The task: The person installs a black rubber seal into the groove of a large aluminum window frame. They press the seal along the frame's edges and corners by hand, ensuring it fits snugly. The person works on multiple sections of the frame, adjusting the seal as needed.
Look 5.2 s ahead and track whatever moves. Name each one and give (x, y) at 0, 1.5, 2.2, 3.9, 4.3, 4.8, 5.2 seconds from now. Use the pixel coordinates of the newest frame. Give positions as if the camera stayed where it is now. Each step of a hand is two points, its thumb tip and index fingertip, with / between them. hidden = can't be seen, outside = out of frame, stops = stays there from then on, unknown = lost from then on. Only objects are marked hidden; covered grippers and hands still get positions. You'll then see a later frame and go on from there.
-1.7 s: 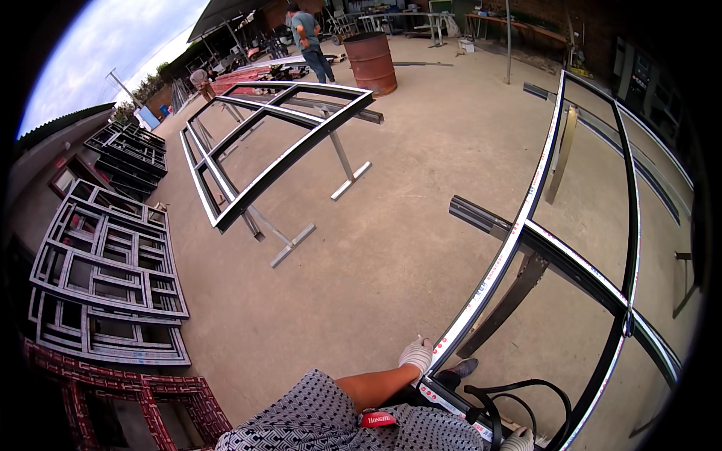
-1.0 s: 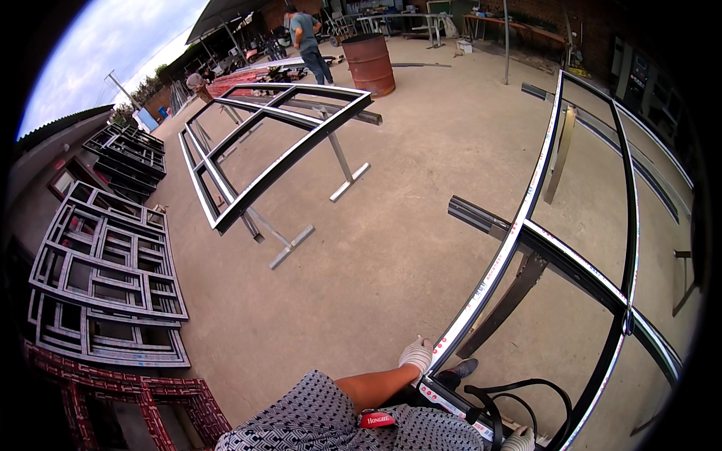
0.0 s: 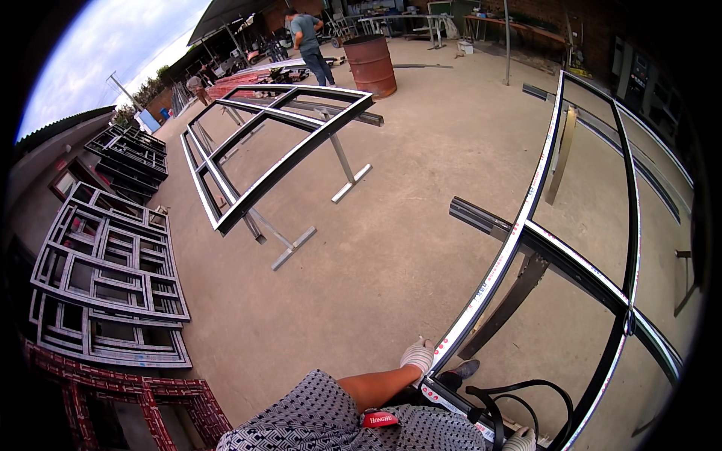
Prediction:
right hand: (526, 427)/(523, 432) (526, 427)/(524, 432) (540, 362)/(537, 352) (502, 417)/(502, 415) stops

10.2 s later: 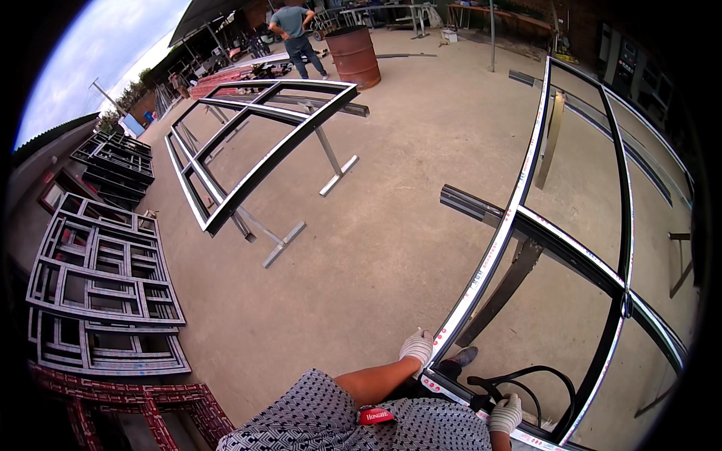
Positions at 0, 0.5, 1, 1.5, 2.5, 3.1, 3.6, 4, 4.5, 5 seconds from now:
cigarette in orange holder: (421, 331) (421, 331) (422, 332) (431, 306) outside outside outside outside (484, 445) (326, 319)
left hand: (426, 331)/(425, 335) (426, 331)/(425, 335) (426, 331)/(425, 334) (433, 317)/(433, 307) outside outside outside unknown
right hand: (506, 400)/(506, 400) (506, 400)/(506, 399) (506, 399)/(507, 398) (508, 400)/(508, 397) (501, 398)/(503, 397) (502, 398)/(504, 398) (498, 397)/(501, 397) (497, 397)/(499, 398) (504, 398)/(506, 397) (466, 357)/(470, 357)

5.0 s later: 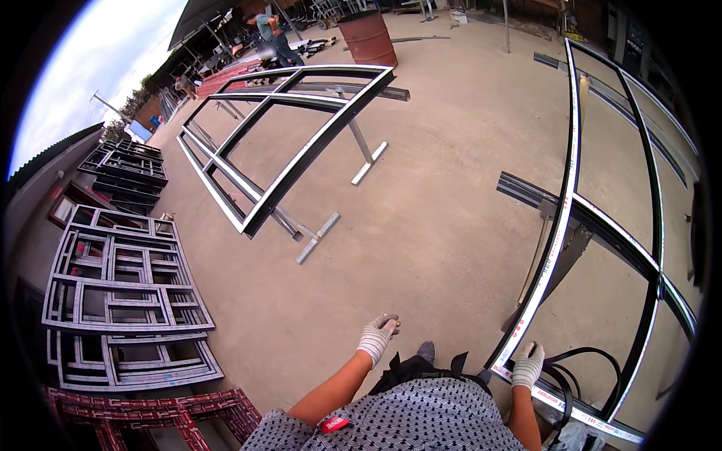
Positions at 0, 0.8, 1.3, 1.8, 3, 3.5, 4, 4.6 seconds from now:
cigarette in orange holder: (393, 319) (378, 301) hidden hidden hidden hidden (516, 158) (599, 197)
left hand: (392, 321)/(396, 317) (377, 305)/(378, 304) (395, 252)/(396, 252) (404, 237)/(404, 240) (430, 196)/(430, 201) (440, 180)/(441, 183) (515, 154)/(518, 160) (591, 194)/(598, 197)
right hand: (531, 345)/(533, 345) (512, 342)/(522, 343) (513, 336)/(522, 342) (519, 318)/(529, 327) (540, 287)/(548, 299) (538, 273)/(544, 287) (532, 273)/(538, 285) (526, 264)/(532, 276)

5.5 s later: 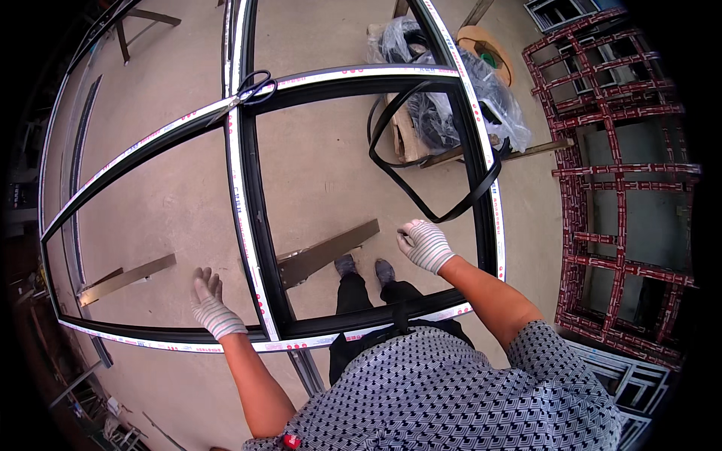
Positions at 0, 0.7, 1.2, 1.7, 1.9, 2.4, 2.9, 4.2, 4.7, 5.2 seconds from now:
black rubber seal strip: (387, 169) (374, 147) (360, 156) (311, 144) (314, 135) (320, 151) (320, 152) (342, 137) stops
left hand: (195, 280)/(196, 270) (325, 152)/(324, 156) (378, 95)/(369, 64) (383, 92)/(373, 60) stops
right hand: (399, 237)/(402, 234) (384, 134)/(395, 127) (360, 132)/(362, 140) (330, 111)/(330, 115) (331, 107)/(331, 113) (337, 102)/(339, 113) (340, 103)/(341, 115) (415, 71)/(416, 69) stops

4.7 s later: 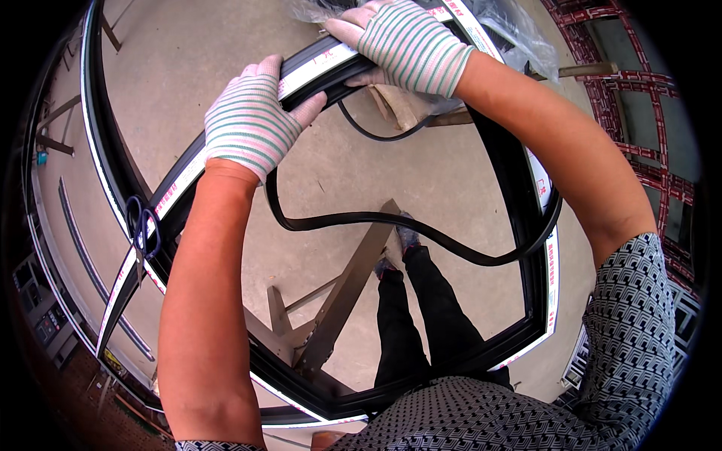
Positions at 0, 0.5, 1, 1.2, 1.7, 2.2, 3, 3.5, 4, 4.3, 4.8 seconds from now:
right hand: (346, 38)/(355, 39) (348, 39)/(360, 42) (345, 22)/(363, 41) (365, 17)/(386, 38) (359, 38)/(344, 4) (382, 59)/(342, 6) (362, 30)/(371, 33) (358, 62)/(352, 29) (377, 7)/(393, 31) (374, 6)/(385, 21) (352, 76)/(352, 42)

